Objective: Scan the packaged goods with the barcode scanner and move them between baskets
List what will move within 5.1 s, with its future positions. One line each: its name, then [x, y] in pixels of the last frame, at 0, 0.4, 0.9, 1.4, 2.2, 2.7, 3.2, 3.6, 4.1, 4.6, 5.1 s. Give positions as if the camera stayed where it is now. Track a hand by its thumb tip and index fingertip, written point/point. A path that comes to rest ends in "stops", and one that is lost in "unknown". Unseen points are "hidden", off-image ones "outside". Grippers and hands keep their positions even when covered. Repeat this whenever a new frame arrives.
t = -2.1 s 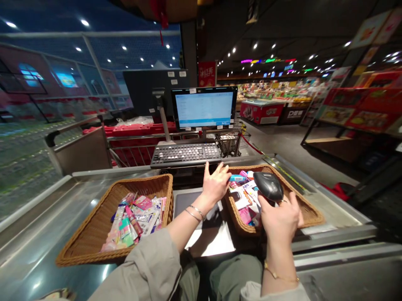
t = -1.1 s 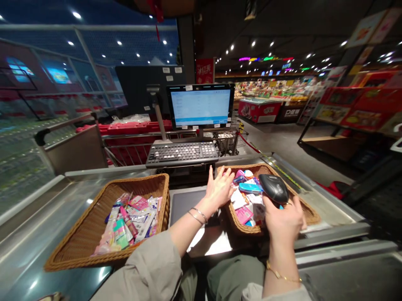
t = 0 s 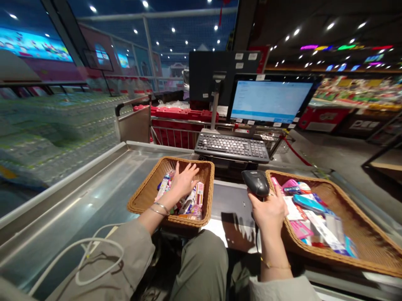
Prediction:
black barcode scanner: [256, 182] [241, 182] [239, 182] [239, 182] [241, 182] [243, 182] [244, 182] [246, 181] [247, 184] stops
slim red and pink package: [178, 197] [178, 197] [178, 197] [177, 198] [179, 190] [183, 181] [195, 166] [216, 163] [233, 167] [236, 167] [239, 167]
left hand: [198, 179]/[200, 170] [181, 183]/[186, 176] [174, 196]/[176, 193] [178, 194]/[177, 193] [173, 192]/[170, 190] [177, 180]/[178, 179] [187, 167]/[188, 164] [205, 164]/[206, 161] [221, 167]/[223, 165] [224, 167]/[225, 165] [225, 166]/[227, 165]
right hand: [250, 190]/[256, 186] [238, 190]/[242, 188] [235, 189]/[239, 187] [236, 189]/[240, 187] [238, 189]/[242, 186] [239, 190]/[244, 185] [241, 190]/[248, 184] [244, 189]/[247, 187] [247, 192]/[248, 191] [246, 194]/[247, 191] [243, 195]/[246, 191]

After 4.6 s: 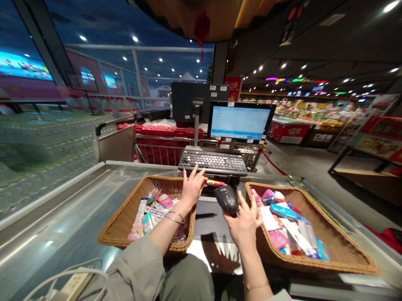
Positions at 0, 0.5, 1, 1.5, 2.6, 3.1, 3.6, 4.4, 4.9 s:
black barcode scanner: [227, 199] [226, 200] [231, 199] [254, 200] [317, 216] [336, 224] [334, 223] [273, 202] [246, 198]
slim red and pink package: [215, 183] [217, 183] [221, 182] [232, 183] [272, 194] [285, 209] hidden hidden hidden
left hand: [206, 183]/[207, 181] [207, 182]/[208, 181] [211, 182]/[212, 180] [223, 183]/[223, 181] [258, 192]/[261, 190] [272, 204]/[275, 201] [288, 222]/[279, 194] [225, 210]/[221, 192] [178, 203]/[179, 192]
right hand: [227, 209]/[228, 205] [225, 210]/[227, 206] [232, 210]/[233, 204] [253, 209]/[257, 201] [307, 219]/[317, 220] [322, 225]/[334, 228] [320, 223]/[330, 227] [267, 209]/[273, 208] [240, 205]/[247, 201]

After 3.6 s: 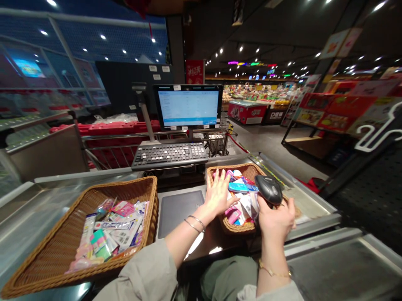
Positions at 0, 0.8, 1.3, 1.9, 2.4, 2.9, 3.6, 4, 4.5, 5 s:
black barcode scanner: [269, 190] [222, 185] [198, 188] [188, 190] [186, 190] [186, 189] [188, 188] stops
small green package: [100, 244] [100, 244] [100, 244] [100, 244] [100, 244] [105, 239] [117, 222] [115, 223] [116, 221] [121, 201]
left hand: [239, 198]/[231, 175] [182, 205]/[178, 187] [132, 211]/[133, 198] [97, 241]/[108, 230] [93, 245]/[103, 235] [107, 231]/[105, 226] [118, 227]/[120, 218] [115, 228]/[116, 222] [116, 223]/[116, 216] [117, 205]/[120, 198]
right hand: [259, 193]/[268, 194] [216, 193]/[223, 191] [191, 196]/[201, 189] [180, 199]/[190, 192] [179, 198]/[189, 193] [180, 197]/[189, 192] [182, 198]/[192, 191] stops

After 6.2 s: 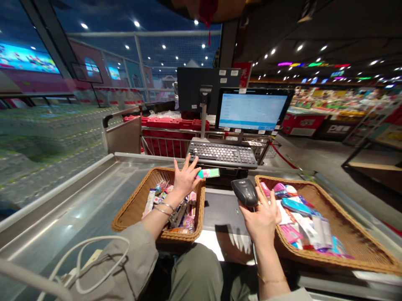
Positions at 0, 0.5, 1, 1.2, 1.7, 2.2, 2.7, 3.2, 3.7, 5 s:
black barcode scanner: [244, 192] [245, 194] [242, 195] [242, 195] [240, 195] [239, 197] [248, 195] [268, 197] [295, 201] [354, 221]
small green package: [209, 173] [221, 174] [225, 174] [225, 174] [226, 174] [225, 173] [231, 173] [245, 176] [261, 180] [300, 195]
left hand: [201, 177]/[202, 169] [213, 177]/[214, 170] [218, 179]/[218, 171] unknown
right hand: [242, 200]/[247, 196] [243, 202]/[246, 199] [243, 204]/[244, 202] [242, 205]/[244, 202] [242, 206]/[242, 202] [243, 208]/[242, 204] [250, 207]/[250, 204] [266, 206]/[271, 200] [288, 209]/[294, 207] [341, 223]/[363, 224]

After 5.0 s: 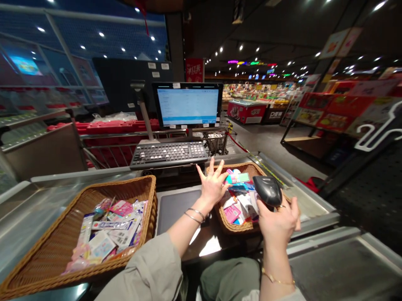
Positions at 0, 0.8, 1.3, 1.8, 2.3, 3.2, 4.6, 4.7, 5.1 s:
black barcode scanner: [268, 191] [267, 191] [253, 188] [214, 185] [183, 187] [172, 189] [176, 191] [178, 190] [183, 191]
small green package: [238, 178] [250, 184] stops
long white and blue package: [111, 225] [111, 225] [111, 225] [111, 225] [111, 225] [111, 225] [122, 221] stops
left hand: [231, 183]/[229, 175] [240, 181]/[237, 167] [216, 187]/[210, 170] [177, 193]/[172, 177] [138, 199]/[134, 183] [114, 231]/[119, 218] [118, 227]/[117, 223] stops
right hand: [259, 196]/[273, 191] [260, 195]/[272, 191] [245, 194]/[256, 189] [209, 194]/[215, 188] [180, 196]/[187, 191] [169, 197]/[174, 194] [173, 199]/[179, 194] [175, 198]/[181, 195] [181, 199]/[186, 195]

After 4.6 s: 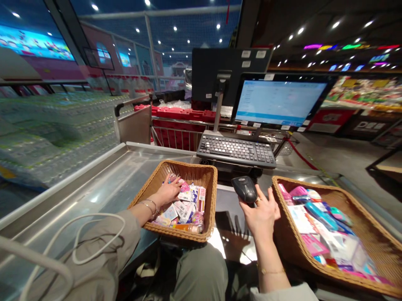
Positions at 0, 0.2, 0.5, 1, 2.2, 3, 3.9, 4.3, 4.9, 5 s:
black barcode scanner: [244, 190] [247, 190] [253, 192] [255, 193] [255, 193] [258, 195] [264, 196] [286, 199] [348, 214] [358, 218]
long white and blue package: [184, 196] [185, 196] [187, 196] [191, 187] [215, 166] [248, 174] [255, 175] [267, 176] [309, 189] [315, 192]
left hand: [179, 199]/[178, 195] [179, 198]/[179, 195] [181, 197]/[181, 195] [185, 187]/[187, 184] [202, 167]/[211, 161] [234, 173]/[240, 168] [241, 174]/[245, 168] [250, 175]/[255, 168] [283, 183]/[290, 178] [287, 185]/[294, 180]
right hand: [242, 196]/[246, 194] [245, 197]/[248, 195] [251, 200]/[253, 197] [253, 202]/[257, 198] [254, 203]/[256, 201] [257, 204]/[258, 201] [264, 206]/[266, 199] [283, 206]/[289, 198] [340, 221]/[344, 218] [350, 224]/[354, 221]

